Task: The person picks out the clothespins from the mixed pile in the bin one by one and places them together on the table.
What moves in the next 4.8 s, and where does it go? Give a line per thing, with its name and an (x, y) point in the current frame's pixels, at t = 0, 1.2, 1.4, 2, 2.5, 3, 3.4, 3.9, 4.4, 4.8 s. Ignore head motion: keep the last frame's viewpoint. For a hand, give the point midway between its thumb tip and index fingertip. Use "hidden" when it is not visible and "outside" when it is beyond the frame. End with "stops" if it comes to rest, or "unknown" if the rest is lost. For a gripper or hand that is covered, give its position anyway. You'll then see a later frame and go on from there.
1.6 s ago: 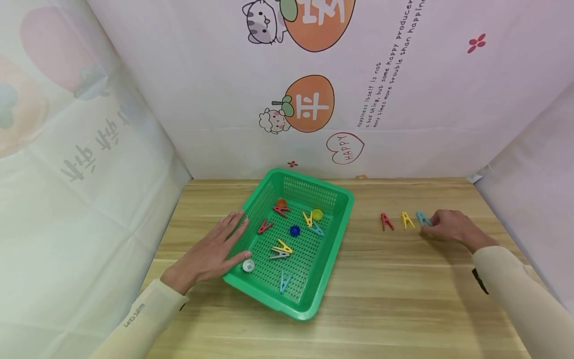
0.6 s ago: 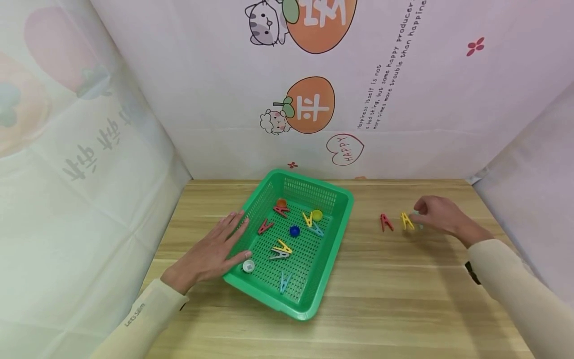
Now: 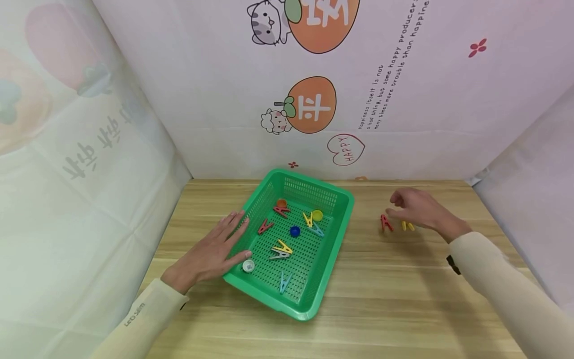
right hand: (394, 208) (351, 194) (344, 196) (324, 205) (309, 206) (297, 205) (291, 208) (280, 216) (273, 226) (276, 229)

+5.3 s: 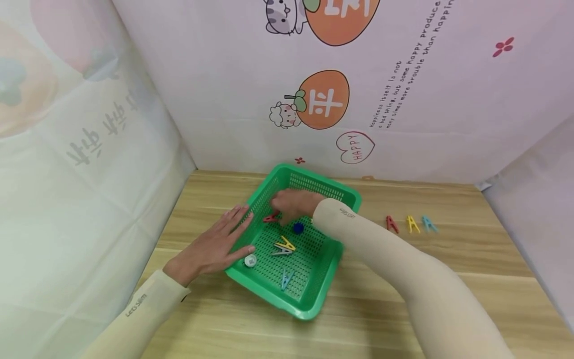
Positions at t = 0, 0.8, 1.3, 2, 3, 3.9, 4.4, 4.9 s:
red clothespin: (270, 218) (305, 194) (328, 184) (371, 181) (403, 219) (398, 241) stops
right hand: (286, 221) (319, 199) (342, 189) (382, 188) (413, 228) (407, 252) stops

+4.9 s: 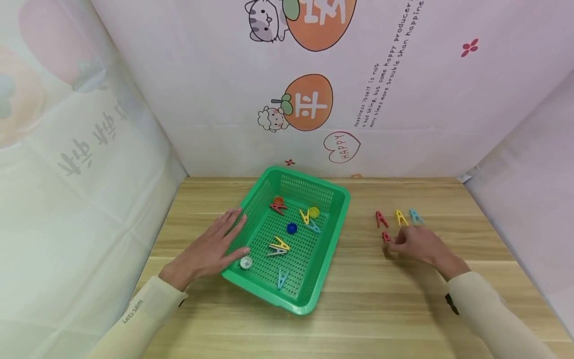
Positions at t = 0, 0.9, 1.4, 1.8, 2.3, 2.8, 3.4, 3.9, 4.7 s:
right hand: (397, 247) (387, 205) (360, 193) (335, 193) (308, 207) (294, 229) (285, 255) (287, 268) (289, 272)

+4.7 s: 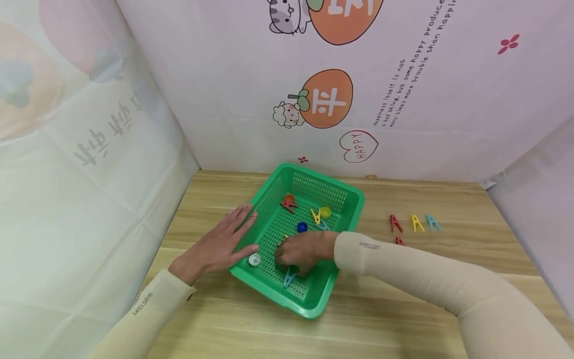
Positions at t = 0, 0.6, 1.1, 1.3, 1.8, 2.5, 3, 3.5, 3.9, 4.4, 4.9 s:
light blue clothespin: (290, 277) (292, 253) (305, 230) (314, 220) (351, 202) (387, 200) (411, 206) (423, 218) (424, 232) (426, 242) (428, 246)
right hand: (298, 273) (306, 249) (322, 230) (331, 220) (367, 207) (400, 207) (422, 214) (433, 227) (435, 241) (435, 252) (434, 257)

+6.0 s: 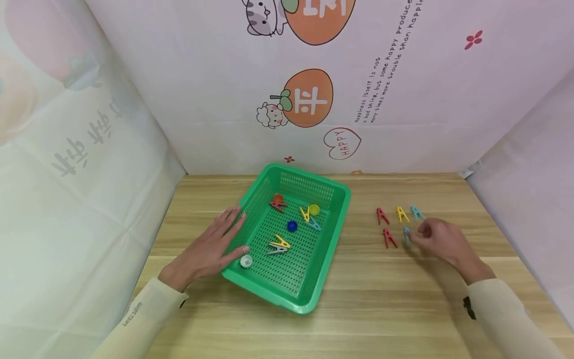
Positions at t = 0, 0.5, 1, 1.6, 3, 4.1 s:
yellow clothespin: (281, 242) (281, 242) (281, 242) (281, 242) (278, 242) (294, 243)
right hand: (418, 235) (387, 210) (349, 200) (313, 209) (283, 247) (311, 240)

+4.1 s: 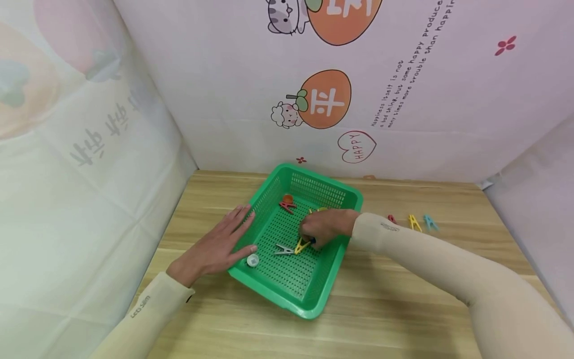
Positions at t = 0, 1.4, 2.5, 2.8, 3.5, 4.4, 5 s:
yellow clothespin: (302, 245) (323, 215) (412, 201) (431, 213) (447, 238) (443, 245) (443, 245)
right hand: (320, 244) (339, 216) (424, 211) (441, 222) (456, 249) (453, 254) (432, 217)

